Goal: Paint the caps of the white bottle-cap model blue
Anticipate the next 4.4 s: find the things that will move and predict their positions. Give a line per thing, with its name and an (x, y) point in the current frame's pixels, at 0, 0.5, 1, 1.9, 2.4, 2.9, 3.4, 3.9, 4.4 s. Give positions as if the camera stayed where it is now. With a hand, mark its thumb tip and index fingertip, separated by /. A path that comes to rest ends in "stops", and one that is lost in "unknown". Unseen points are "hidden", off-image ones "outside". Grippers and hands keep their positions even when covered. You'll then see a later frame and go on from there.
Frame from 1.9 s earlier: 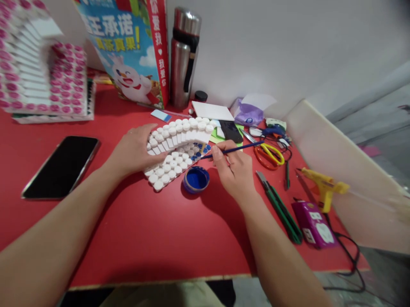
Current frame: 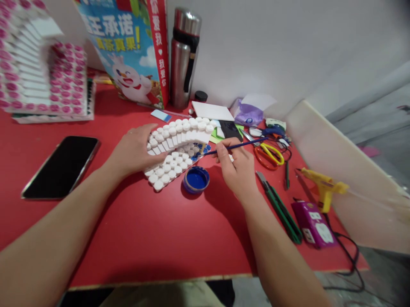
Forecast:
blue paintbrush: (236, 146) (233, 149) (244, 146) (231, 145) (232, 144) (245, 141) (262, 140) (238, 142) (228, 144)
right hand: (219, 144)/(216, 152) (215, 146)/(212, 153) (224, 141)/(220, 148) (214, 145)/(213, 150) (214, 146)/(213, 150) (223, 140)/(222, 148) (250, 132)/(245, 143) (223, 141)/(220, 148) (212, 145)/(210, 151)

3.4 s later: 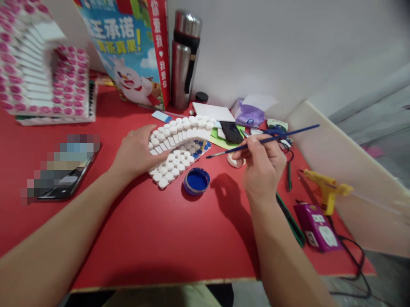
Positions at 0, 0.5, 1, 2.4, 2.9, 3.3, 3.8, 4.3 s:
blue paintbrush: (263, 142) (239, 144) (228, 146) stops
right hand: (251, 133)/(246, 144) (223, 142)/(220, 149) (213, 147)/(210, 152) stops

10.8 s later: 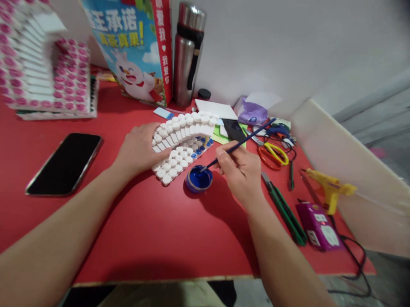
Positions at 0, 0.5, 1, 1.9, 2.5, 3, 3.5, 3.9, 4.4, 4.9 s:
blue paintbrush: (238, 145) (247, 141) (247, 140) (231, 139) (227, 140) (228, 139) stops
right hand: (217, 149)/(215, 159) (233, 136)/(233, 148) (235, 133)/(231, 145) (212, 139)/(211, 146) (209, 140)/(208, 147) (210, 141)/(209, 148) (213, 139)/(212, 146) stops

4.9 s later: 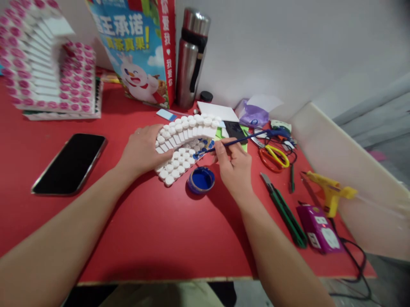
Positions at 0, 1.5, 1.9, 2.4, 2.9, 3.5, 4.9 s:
blue paintbrush: (233, 142) (235, 144) (235, 143) (235, 144) (236, 144) (233, 145) (265, 143)
right hand: (218, 142)/(216, 148) (220, 141)/(218, 149) (220, 142)/(218, 149) (221, 143)/(218, 150) (220, 143)/(218, 149) (216, 143)/(213, 150) (242, 137)/(237, 147)

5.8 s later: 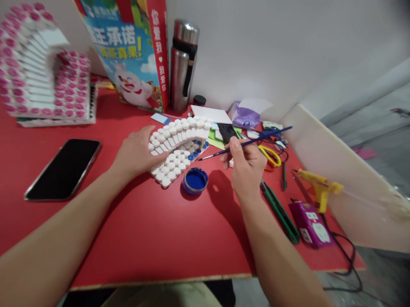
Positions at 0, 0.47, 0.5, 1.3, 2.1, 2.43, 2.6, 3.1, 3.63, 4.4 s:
blue paintbrush: (245, 144) (242, 147) (243, 147) (226, 153) (231, 148) (236, 147) (239, 146) (226, 148) stops
right hand: (231, 137)/(226, 149) (229, 140)/(225, 153) (230, 140)/(225, 154) (207, 154)/(208, 168) (222, 138)/(224, 155) (223, 140)/(222, 156) (234, 133)/(229, 146) (213, 142)/(210, 149) (210, 143)/(209, 151) (205, 147)/(204, 154)

